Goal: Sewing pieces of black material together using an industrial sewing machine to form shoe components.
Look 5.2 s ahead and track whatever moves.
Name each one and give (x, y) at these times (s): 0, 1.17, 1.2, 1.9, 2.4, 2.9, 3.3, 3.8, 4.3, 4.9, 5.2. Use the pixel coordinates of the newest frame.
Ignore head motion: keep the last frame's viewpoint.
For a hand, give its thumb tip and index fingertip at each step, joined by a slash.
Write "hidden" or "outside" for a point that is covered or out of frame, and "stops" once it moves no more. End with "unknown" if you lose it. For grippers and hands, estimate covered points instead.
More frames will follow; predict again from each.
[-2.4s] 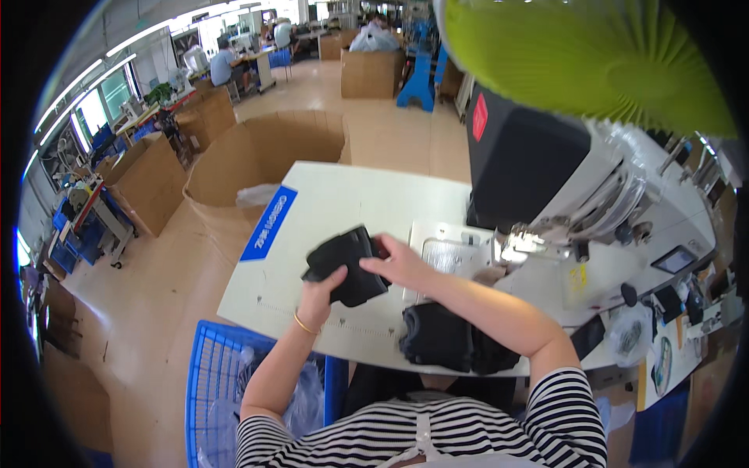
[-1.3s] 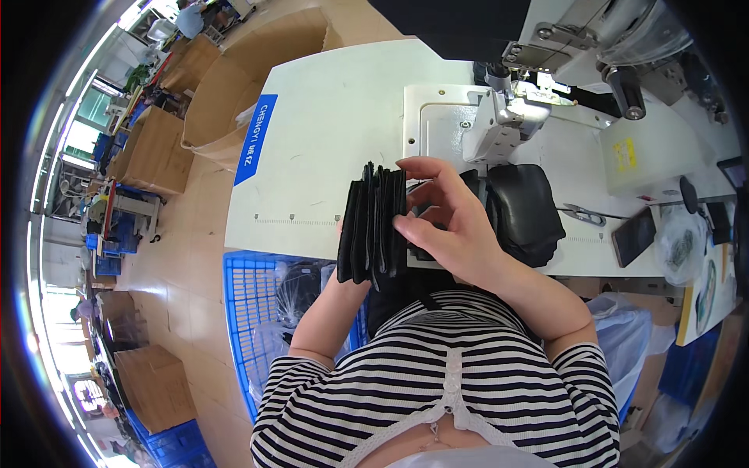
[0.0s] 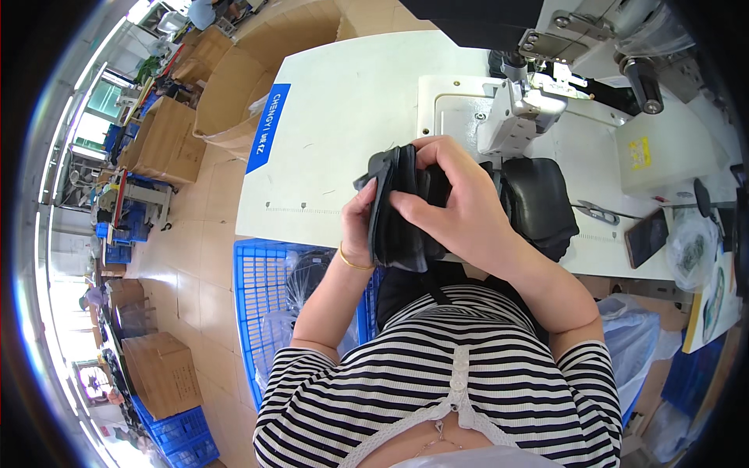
stack of sewn black pieces: (396, 205) (419, 106) stops
black fabric piece with grey edge: hidden (475, 212) (475, 211) (514, 211) (511, 207) (511, 199) (496, 165) (493, 147) (495, 136) stops
glossy black leather piece: (538, 199) (534, 200) (534, 199) (534, 168) (535, 167) (523, 176) (513, 183) (499, 193) (499, 180) (503, 172) (502, 173)
left hand: (362, 185)/(399, 161) (481, 196)/(484, 174) (482, 196)/(485, 175) (518, 190)/(509, 180) (521, 180)/(518, 166) (513, 162)/(510, 158) (491, 120)/(491, 111) (501, 99)/(501, 94) (501, 89)/(498, 87) (497, 79)/(494, 75) (501, 95)/(498, 88)
right hand: (409, 198)/(416, 171) (557, 178)/(566, 168) (558, 176)/(567, 168) (540, 190)/(541, 173) (535, 192)/(536, 182) (534, 185)/(533, 176) (530, 191)/(526, 181) (536, 163)/(523, 163) (540, 150)/(527, 151) (539, 147)/(527, 147) (537, 166)/(522, 169)

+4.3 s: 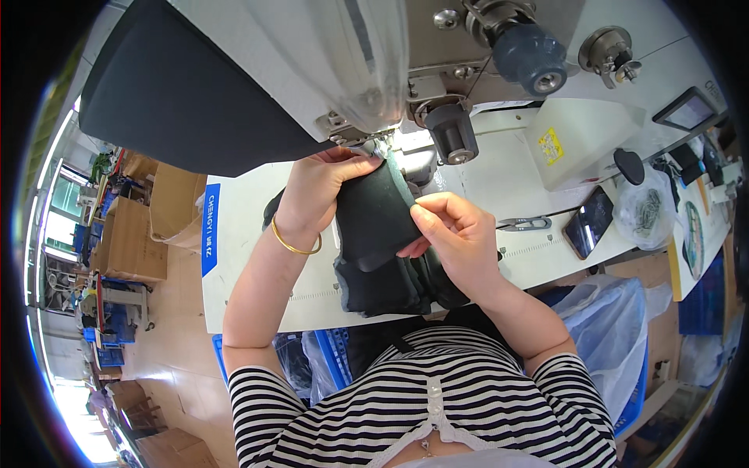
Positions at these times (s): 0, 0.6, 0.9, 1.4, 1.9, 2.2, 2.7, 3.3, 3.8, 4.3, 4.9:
black fabric piece with grey edge: (374, 211) (371, 208) (375, 208) (369, 198) (370, 184) (383, 188) (380, 179) (382, 181) (378, 171) (378, 156) (376, 158)
glossy black leather piece: (372, 262) (376, 252) (379, 250) (370, 238) (363, 217) hidden hidden hidden hidden hidden hidden
left hand: (372, 160)/(371, 157) (366, 151)/(365, 146) (375, 165)/(373, 156) (367, 155)/(369, 139) (359, 147)/(362, 120) (384, 203)/(374, 176) (384, 204)/(396, 193) (378, 203)/(386, 187) (367, 197)/(380, 179) (367, 180)/(374, 158) (369, 168)/(372, 157)
right hand: (417, 210)/(408, 214) (416, 207)/(407, 209) (420, 224)/(409, 231) (410, 209)/(401, 210) (403, 187)/(394, 189) (404, 196)/(397, 193) (412, 193)/(406, 203) (409, 197)/(407, 207) (400, 184)/(392, 196) (406, 193)/(395, 203) (403, 200)/(393, 210)

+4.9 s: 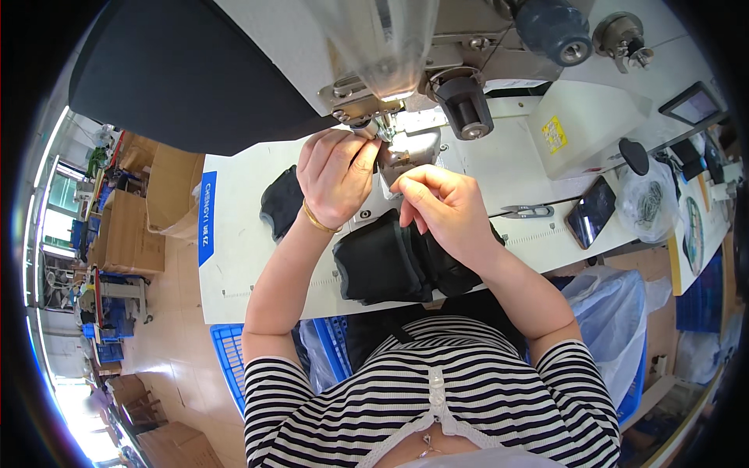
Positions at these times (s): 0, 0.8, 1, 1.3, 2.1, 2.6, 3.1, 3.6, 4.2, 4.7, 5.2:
stack of sewn black pieces: (280, 202) (280, 202) (293, 202) (282, 185) stops
black fabric piece with grey edge: (379, 138) (284, 165) (296, 192) (282, 177) (280, 183) (280, 183) hidden hidden hidden hidden hidden
black fabric piece with grey edge: (378, 259) (378, 259) (378, 259) (378, 259) (396, 259) (382, 265) (404, 259) (404, 257) (387, 225) (380, 200) (378, 195)
glossy black leather piece: hidden (440, 229) (440, 229) (440, 229) (443, 231) (435, 231) (413, 217) hidden hidden (386, 251) (379, 247)
left hand: (369, 151)/(373, 140) (283, 188)/(277, 158) (306, 215)/(279, 182) (291, 197)/(267, 170) (388, 243)/(382, 235) (378, 244)/(377, 236) (398, 234)/(393, 228) (403, 229)/(401, 216) (372, 190)/(371, 179) (376, 152)/(375, 143) (374, 146)/(369, 138)
right hand: (405, 184)/(394, 194) (457, 200)/(459, 189) (453, 222)/(473, 188) (453, 218)/(465, 184) (462, 207)/(465, 184) (459, 203)/(461, 193) (428, 237)/(426, 225) (426, 233)/(426, 221) (428, 232)/(424, 220) (422, 194)/(416, 196) (418, 191)/(412, 191)

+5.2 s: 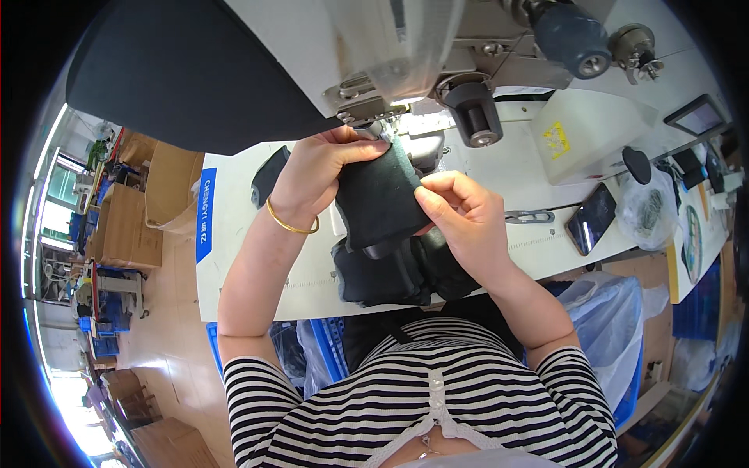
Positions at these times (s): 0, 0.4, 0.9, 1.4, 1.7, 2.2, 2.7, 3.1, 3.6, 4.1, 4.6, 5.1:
black fabric piece with grey edge: (380, 197) (378, 189) (377, 190) (371, 178) (366, 167) (384, 171) (384, 153) (382, 156) (385, 155) (379, 149) (390, 137) (383, 139)
glossy black leather piece: (380, 249) (386, 235) (381, 239) (373, 221) (362, 205) hidden hidden hidden hidden hidden hidden hidden
left hand: (377, 146)/(372, 138) (376, 139)/(372, 127) (379, 149)/(371, 143) (363, 137)/(366, 119) (341, 118)/(345, 89) (387, 188)/(379, 153) (383, 192)/(394, 177) (383, 202)/(394, 176) (376, 187)/(388, 170) (374, 188)/(382, 162) (376, 162)/(382, 140) (377, 149)/(378, 138)
right hand: (421, 193)/(415, 193) (420, 188)/(415, 186) (422, 207)/(410, 207) (413, 188)/(401, 191) (400, 172)/(388, 176) (411, 187)/(402, 169) (414, 180)/(406, 190) (420, 179)/(409, 189) (414, 177)/(408, 189) (409, 170)/(404, 185) (415, 175)/(405, 189) (406, 190)/(401, 205)

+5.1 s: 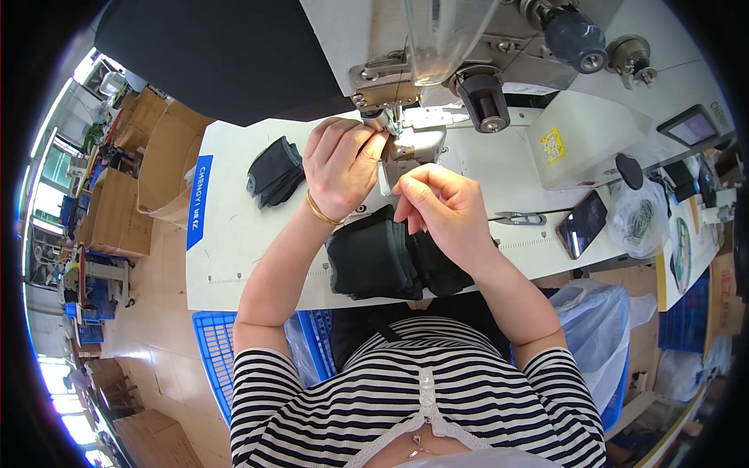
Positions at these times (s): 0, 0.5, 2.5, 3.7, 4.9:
black fabric piece with grey edge: (386, 132) (385, 133) (318, 227) stops
black fabric piece with grey edge: (370, 255) (370, 255) (386, 266) (389, 218) (385, 187)
glossy black leather piece: (442, 263) (442, 263) (419, 216) (415, 206) (384, 237)
left hand: (380, 141)/(381, 131) (379, 140)/(379, 130) (387, 250)/(385, 239) (379, 189)/(377, 182) (380, 138)/(380, 133)
right hand: (406, 183)/(400, 197) (400, 189)/(394, 204) (456, 210)/(459, 197) (418, 220)/(422, 207) (424, 186)/(413, 192)

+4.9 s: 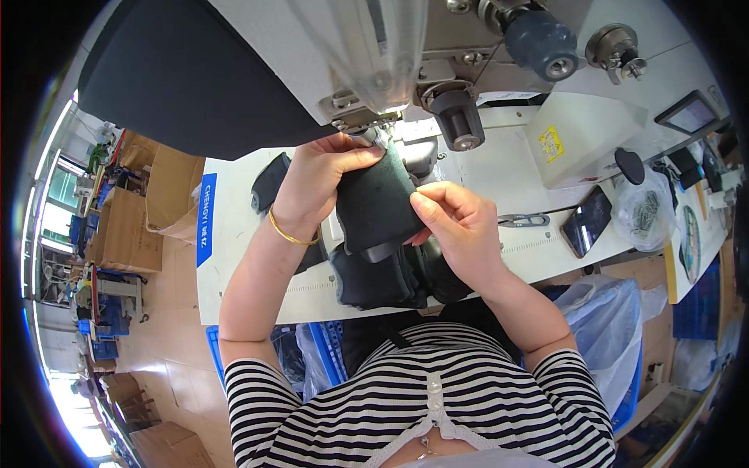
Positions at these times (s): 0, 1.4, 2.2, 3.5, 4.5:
black fabric piece with grey edge: (378, 201) (367, 179) (376, 177) (378, 159) (378, 143)
glossy black leather piece: (379, 252) (364, 217) hidden hidden hidden
left hand: (373, 152)/(372, 147) (356, 130)/(359, 106) (385, 190)/(380, 162) (368, 198)/(381, 171) (368, 156)/(373, 145)
right hand: (418, 198)/(408, 203) (406, 183)/(398, 187) (410, 185)/(399, 183) (403, 174)/(394, 183) (407, 193)/(396, 203)

